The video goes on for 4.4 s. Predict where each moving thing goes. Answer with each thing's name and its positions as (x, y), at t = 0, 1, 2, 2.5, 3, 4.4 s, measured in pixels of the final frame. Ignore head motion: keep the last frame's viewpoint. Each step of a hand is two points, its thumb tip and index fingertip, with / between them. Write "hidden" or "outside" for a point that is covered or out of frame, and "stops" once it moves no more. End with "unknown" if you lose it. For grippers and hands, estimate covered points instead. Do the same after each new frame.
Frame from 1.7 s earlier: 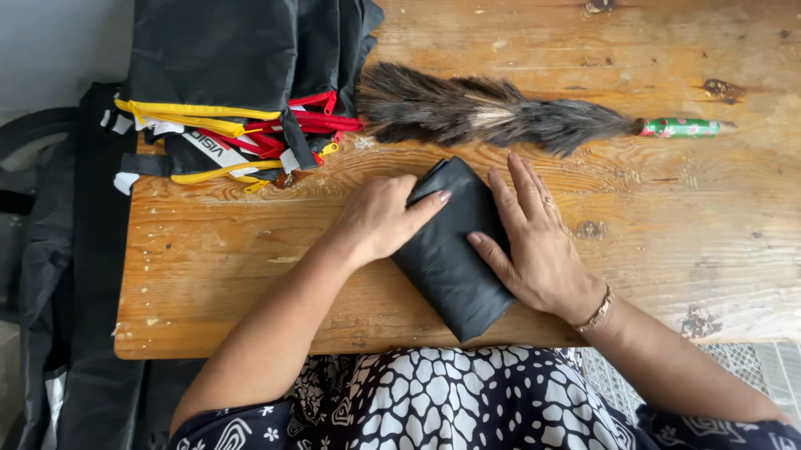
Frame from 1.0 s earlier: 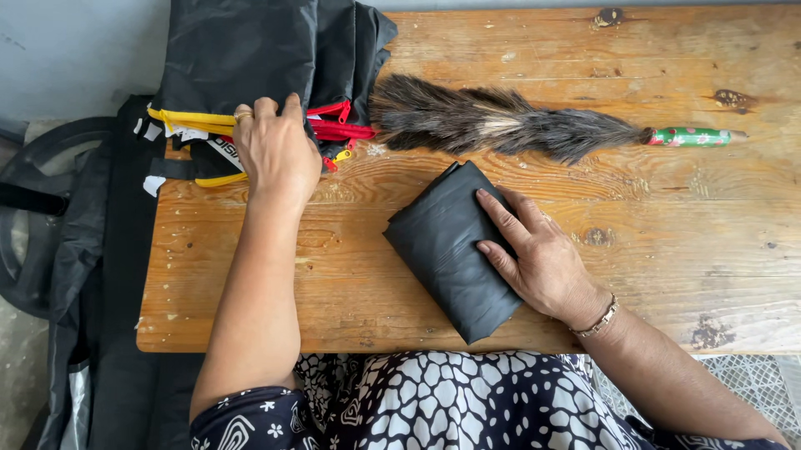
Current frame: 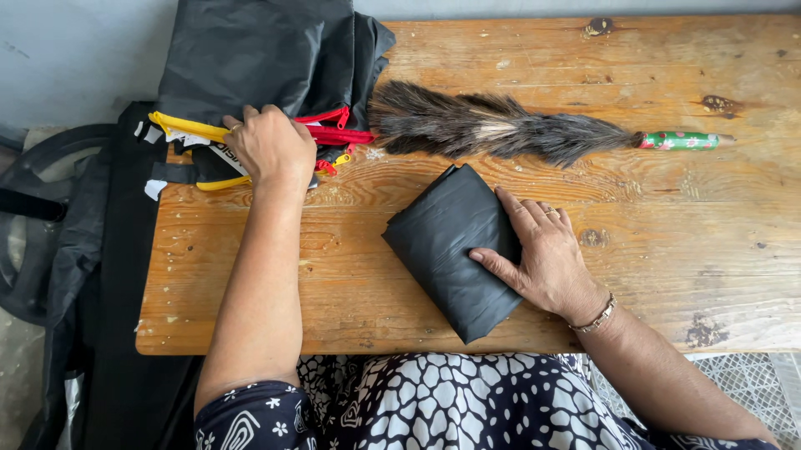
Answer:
folded black fabric bundle: (454, 251) (480, 279) (564, 217) (491, 279) (498, 285) (503, 274)
black VISION pouch with yellow zipper: (240, 63) (439, 127) (444, 137) (457, 133) (434, 148) (443, 140)
left hand: (291, 125)/(278, 123) (377, 178)/(356, 137) (456, 206)/(448, 212) (445, 193)/(457, 184) (439, 236)/(462, 218) (398, 249)/(393, 245)
right hand: (471, 255)/(496, 189) (493, 294)/(505, 232) (626, 219)/(633, 133) (502, 259)/(486, 197) (495, 263)/(520, 156) (516, 224)/(512, 177)

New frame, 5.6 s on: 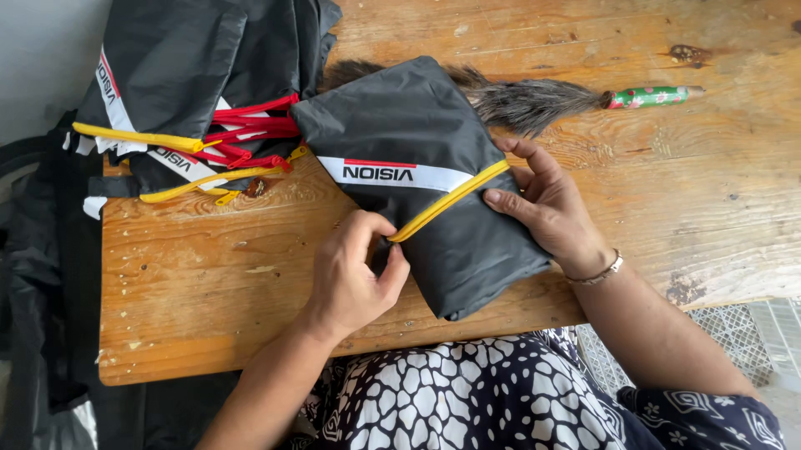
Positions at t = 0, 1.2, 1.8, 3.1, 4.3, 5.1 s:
black VISION pouch with yellow zipper: (396, 144) (461, 127) (469, 150) (426, 167) (431, 214) (423, 228)
left hand: (394, 246)/(391, 231) (422, 217)/(398, 158) (445, 204)/(403, 118) (415, 267)/(406, 243) (471, 244)/(462, 178) (495, 251)/(460, 147)
right hand: (488, 194)/(496, 143) (472, 209)/(475, 166) (486, 201)/(493, 150) (455, 255)/(434, 183) (534, 217)/(549, 207) (486, 197)/(473, 188)

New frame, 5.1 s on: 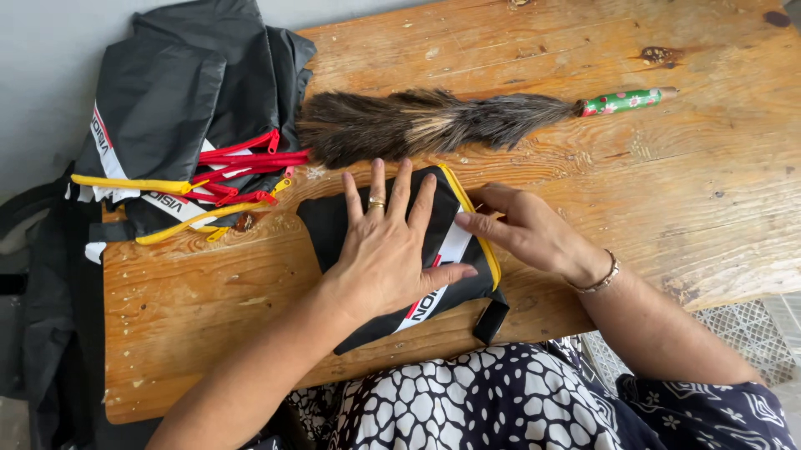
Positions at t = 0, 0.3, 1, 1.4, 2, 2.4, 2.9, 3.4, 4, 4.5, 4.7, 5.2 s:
black VISION pouch with yellow zipper: (403, 252) (394, 261) (387, 279) (384, 280) (393, 293) (389, 305) (399, 318) (401, 324) (368, 296) (374, 303) (368, 302) (380, 311)
left hand: (474, 271)/(432, 172) (478, 289)/(425, 182) (404, 197)/(364, 170) (415, 218)/(402, 214) (424, 273)/(434, 238) (422, 319)/(441, 252) (457, 329)/(461, 280) (453, 304)/(484, 236) (382, 261)/(381, 255) (396, 268)/(405, 256) (393, 262)/(403, 252) (412, 264)/(432, 246)
right hand: (460, 219)/(451, 208) (443, 247)/(443, 246) (438, 253)/(429, 212) (447, 248)/(451, 241) (456, 323)/(462, 227) (461, 351)/(459, 252) (464, 354)/(434, 303) (475, 371)/(425, 297) (453, 339)/(438, 282) (458, 347)/(446, 267) (437, 362)/(414, 265) (443, 375)/(428, 305)

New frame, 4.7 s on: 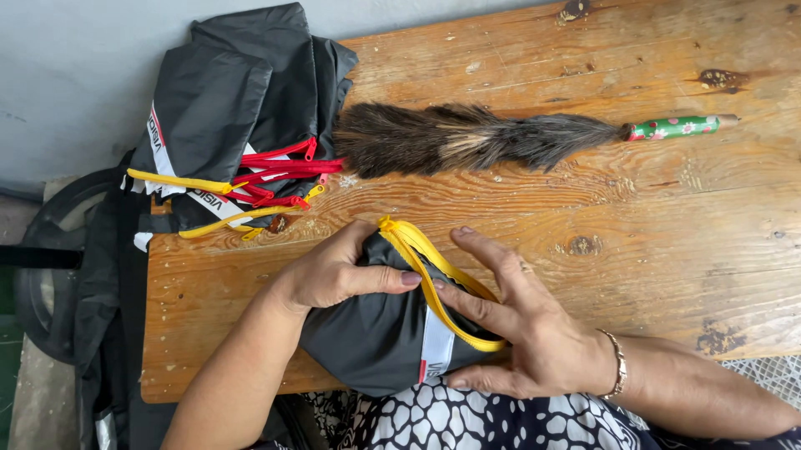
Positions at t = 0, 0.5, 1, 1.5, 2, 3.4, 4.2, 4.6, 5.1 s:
black VISION pouch with yellow zipper: (390, 319) (401, 328) (393, 312) (413, 305) (429, 315) (387, 276) (397, 282) (408, 274) (453, 279)
left hand: (418, 281)/(429, 271) (436, 285)/(459, 267) (427, 250)/(417, 255) (482, 249)/(484, 244) (502, 252)/(506, 253) (358, 177)/(368, 189) (421, 281)/(420, 222) (383, 260)/(330, 223) (409, 289)/(363, 236)
right hand: (454, 385)/(439, 287) (460, 400)/(450, 326) (464, 347)/(457, 314) (480, 209)/(461, 217) (472, 232)/(476, 221) (498, 257)/(493, 252) (403, 339)/(418, 246) (449, 278)/(491, 201) (459, 282)/(471, 256)

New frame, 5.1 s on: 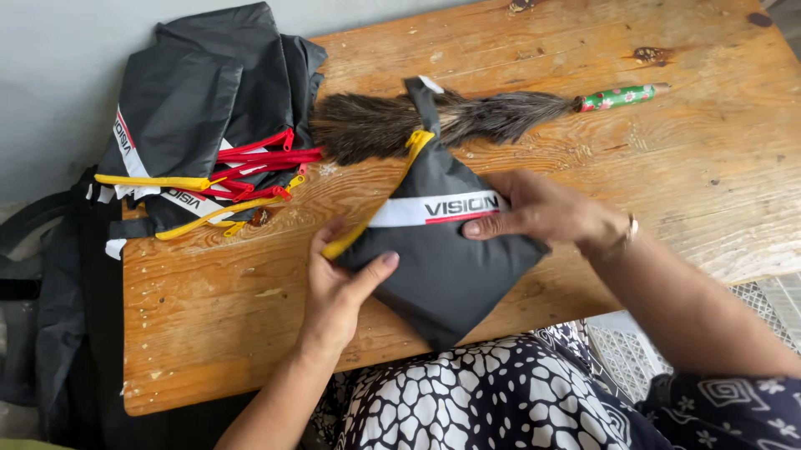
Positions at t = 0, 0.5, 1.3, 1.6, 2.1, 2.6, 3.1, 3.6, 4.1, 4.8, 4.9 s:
black VISION pouch with yellow zipper: (438, 244) (463, 270) (453, 245) (448, 231) (476, 236) (474, 240) (451, 263) (448, 263) (451, 262) (645, 283) (729, 297)
left hand: (397, 255)/(347, 216) (411, 245)/(403, 201) (386, 232)/(345, 241) (404, 206)/(395, 232) (410, 234)/(412, 241) (411, 217)/(409, 219) (378, 194)/(367, 195) (442, 254)/(434, 202) (393, 226)/(353, 210) (628, 277)/(591, 228) (714, 294)/(669, 230)
right hand: (445, 242)/(452, 222) (431, 214)/(446, 145) (474, 207)/(503, 152) (459, 187)/(466, 165) (514, 197)/(516, 196) (500, 205)/(512, 202) (463, 171)/(473, 187) (431, 278)/(440, 200) (493, 235)/(517, 184) (701, 296)/(692, 242) (785, 326)/outside

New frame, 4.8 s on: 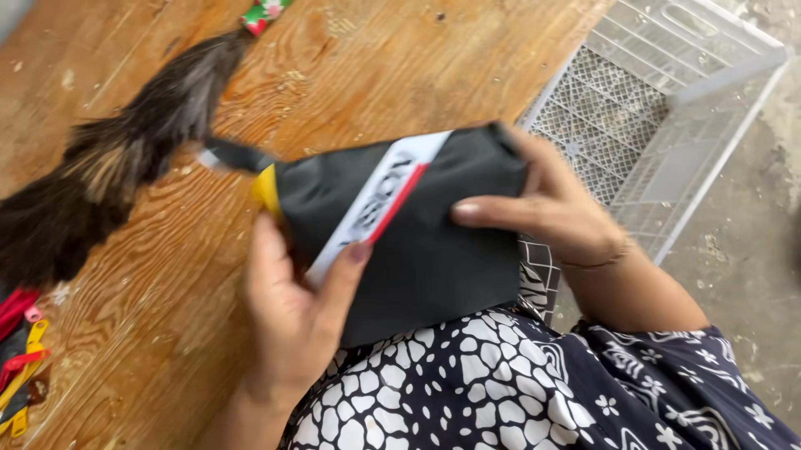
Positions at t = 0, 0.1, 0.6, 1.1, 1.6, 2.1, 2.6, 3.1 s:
black VISION pouch with yellow zipper: (400, 231) (488, 198) (731, 157) (589, 184) (545, 182) (545, 183) (549, 182) (553, 182)
left hand: (361, 246)/(317, 206) (452, 217)/(397, 163) (583, 222)/(592, 171) (536, 229)/(527, 220) (519, 205)/(509, 197) (564, 227)/(540, 210) (541, 217)/(536, 197) (541, 205)/(537, 179)
right hand: (460, 214)/(444, 151) (553, 196)/(560, 120) (790, 157)/outside (615, 168)/(632, 165) (579, 172)/(582, 178) (544, 187)/(583, 175) (528, 198)/(568, 173) (552, 210)/(567, 177)

